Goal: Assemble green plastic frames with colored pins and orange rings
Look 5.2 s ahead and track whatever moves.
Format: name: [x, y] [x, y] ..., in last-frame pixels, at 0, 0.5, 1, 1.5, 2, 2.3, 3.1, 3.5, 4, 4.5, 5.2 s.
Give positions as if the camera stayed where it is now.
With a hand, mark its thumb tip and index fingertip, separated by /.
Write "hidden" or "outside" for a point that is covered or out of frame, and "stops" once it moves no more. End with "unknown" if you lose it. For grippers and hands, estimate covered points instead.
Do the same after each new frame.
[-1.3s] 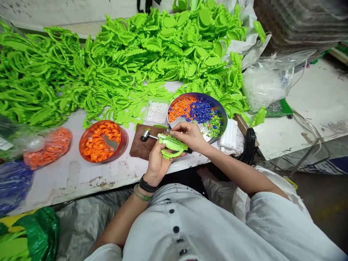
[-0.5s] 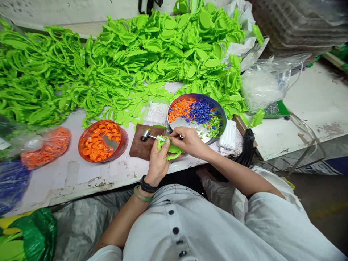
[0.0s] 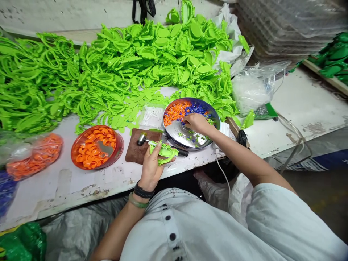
green plastic frame: [165, 152] [164, 149] [159, 150] [157, 150] [165, 148] [165, 148] [161, 150] [160, 151] [165, 148] [161, 150] [146, 149]
small orange pin: hidden hidden hidden hidden [164, 137] [164, 138] [165, 143] [162, 143] hidden hidden [149, 142]
small blue pin: hidden hidden hidden hidden hidden hidden hidden hidden [166, 132] [161, 139] [146, 140]
left hand: [163, 141]/[160, 143] [160, 140]/[158, 142] [156, 141]/[155, 143] [154, 141]/[152, 142] [162, 140]/[158, 139] [163, 140]/[159, 139] [169, 144]/[156, 141] [166, 143]/[155, 142] [167, 145]/[159, 140] [164, 147]/[157, 141] [147, 140]/[141, 138]
right hand: [188, 123]/[187, 123] [184, 125]/[182, 125] [185, 118]/[184, 119] [177, 118]/[178, 119] [165, 137]/[164, 136] [166, 138]/[163, 138] [169, 144]/[167, 146] [193, 127]/[191, 128] [170, 137]/[165, 134] [165, 140]/[160, 140] [153, 126]/[147, 118]

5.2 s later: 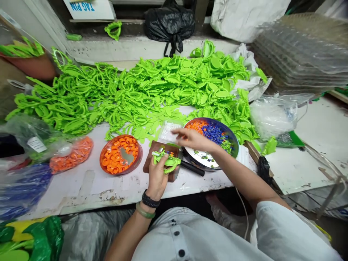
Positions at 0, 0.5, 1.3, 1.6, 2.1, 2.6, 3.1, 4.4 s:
green plastic frame: [167, 162] [147, 152] [143, 156] [148, 163] [152, 168] [151, 176] [156, 173] [121, 197]
green plastic cover shell: hidden hidden [145, 140] [149, 155] [153, 160] [150, 171] [155, 170] [123, 195]
small hammer with black handle: [183, 162] [183, 162] [183, 162] [183, 162] [176, 161] [170, 160] [167, 164] hidden
small orange pin: [170, 156] [149, 146] hidden hidden hidden hidden hidden hidden
small blue pin: [167, 153] [146, 145] hidden hidden hidden hidden hidden hidden
left hand: [170, 153]/[163, 151] [147, 144]/[142, 146] [122, 152]/[136, 144] [131, 154]/[144, 147] [141, 155]/[151, 149] [150, 169]/[149, 165] [155, 168]/[146, 168] [117, 191]/[121, 188]
right hand: [175, 141]/[170, 133] [167, 98]/[166, 97] [148, 141]/[142, 131] [150, 160]/[143, 153] [155, 165]/[148, 158] [166, 162]/[164, 153] [162, 164]/[159, 160] [122, 162]/[121, 162]

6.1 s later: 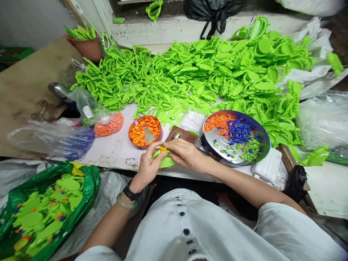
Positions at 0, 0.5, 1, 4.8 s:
right hand: [169, 154]/[161, 146] [199, 109]/[199, 106] [182, 103]/[187, 102] [167, 100]/[169, 106]

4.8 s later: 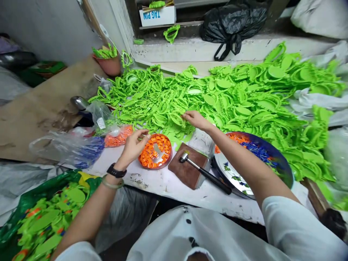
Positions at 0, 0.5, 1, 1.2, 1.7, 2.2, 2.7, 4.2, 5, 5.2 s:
green plastic frame: hidden [150, 160] [164, 173] [159, 168] [178, 170] [177, 170] [184, 171] [190, 169] [197, 181] [205, 185]
green oval insert: hidden hidden hidden [175, 138] [183, 166] [181, 169] [188, 167] [190, 169] [197, 179] [205, 183]
left hand: [154, 135]/[152, 131] [148, 156]/[145, 158] [160, 166]/[158, 164] [158, 164]/[157, 162] [180, 170]/[177, 161] [182, 170]/[175, 160] [184, 171]/[182, 158] [191, 176]/[185, 163] [189, 172]/[196, 166] [199, 175]/[203, 167]
right hand: [178, 119]/[180, 124] [181, 130]/[180, 131] [174, 127]/[174, 128] [175, 137]/[171, 136] [182, 171]/[183, 156] [185, 176]/[183, 168] [185, 175]/[187, 171] [189, 174]/[191, 171] [237, 170]/[235, 171] [233, 168]/[232, 169]

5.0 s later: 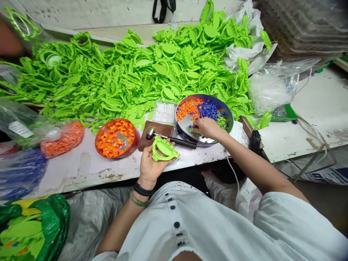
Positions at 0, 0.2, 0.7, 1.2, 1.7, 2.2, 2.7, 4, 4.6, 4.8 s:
green plastic frame: [164, 149] [172, 149] [166, 149] [159, 147] [163, 146] [162, 149] [157, 156] [178, 142] [176, 144] [175, 145]
green oval insert: [164, 148] [172, 148] [166, 148] [159, 146] [163, 145] [160, 150] [157, 156] [179, 141] [177, 143] [176, 145]
small white pin: hidden hidden hidden hidden [152, 128] [157, 137] hidden hidden hidden hidden
left hand: [154, 144]/[161, 137] [164, 143]/[167, 136] [159, 144]/[160, 138] [151, 143]/[153, 135] [156, 141]/[154, 131] [161, 142]/[156, 131] [149, 152]/[148, 143] [176, 140]/[173, 133] [175, 135]/[172, 134] [174, 134]/[171, 135]
right hand: [197, 129]/[196, 130] [194, 129]/[194, 130] [179, 116]/[177, 118] [163, 118]/[162, 119] [154, 127]/[156, 127] [160, 140]/[160, 141] [140, 137]/[141, 136] [176, 130]/[176, 132] [175, 135]/[173, 137] [184, 125]/[180, 125]

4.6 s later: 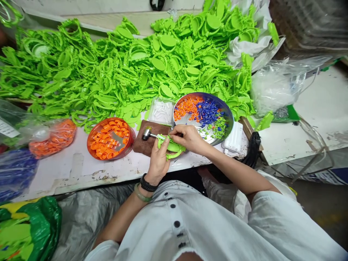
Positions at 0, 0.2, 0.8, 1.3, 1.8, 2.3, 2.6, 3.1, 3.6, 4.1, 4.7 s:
green plastic frame: [172, 147] [170, 148] [168, 144] [170, 145] [170, 146] [169, 148] [165, 150] [167, 147] [167, 148] [166, 149] [164, 149]
green oval insert: [173, 146] [172, 148] [170, 144] [171, 145] [172, 146] [170, 148] [167, 150] [169, 147] [168, 148] [167, 149] [165, 149]
small orange pin: hidden hidden [179, 129] [175, 136] [176, 138] [175, 141] [170, 143] [172, 139] [172, 142] hidden hidden
small blue pin: hidden hidden hidden hidden hidden hidden hidden [173, 132] [168, 138] [166, 139] [164, 140]
left hand: [170, 138]/[168, 137] [170, 137]/[166, 138] [168, 136]/[163, 135] [175, 140]/[165, 135] [176, 141]/[165, 136] [177, 144]/[165, 139] [174, 143]/[164, 140] [169, 143]/[162, 138] [170, 143]/[162, 137] [168, 144]/[160, 138] [166, 143]/[158, 135]
right hand: [171, 137]/[169, 139] [181, 127]/[177, 127] [181, 125]/[181, 127] [174, 136]/[176, 138] [173, 137]/[179, 140] [174, 139]/[176, 143] [192, 121]/[188, 122] [175, 133]/[174, 132] [164, 137]/[170, 140] [162, 136]/[168, 139] [160, 136]/[166, 140]

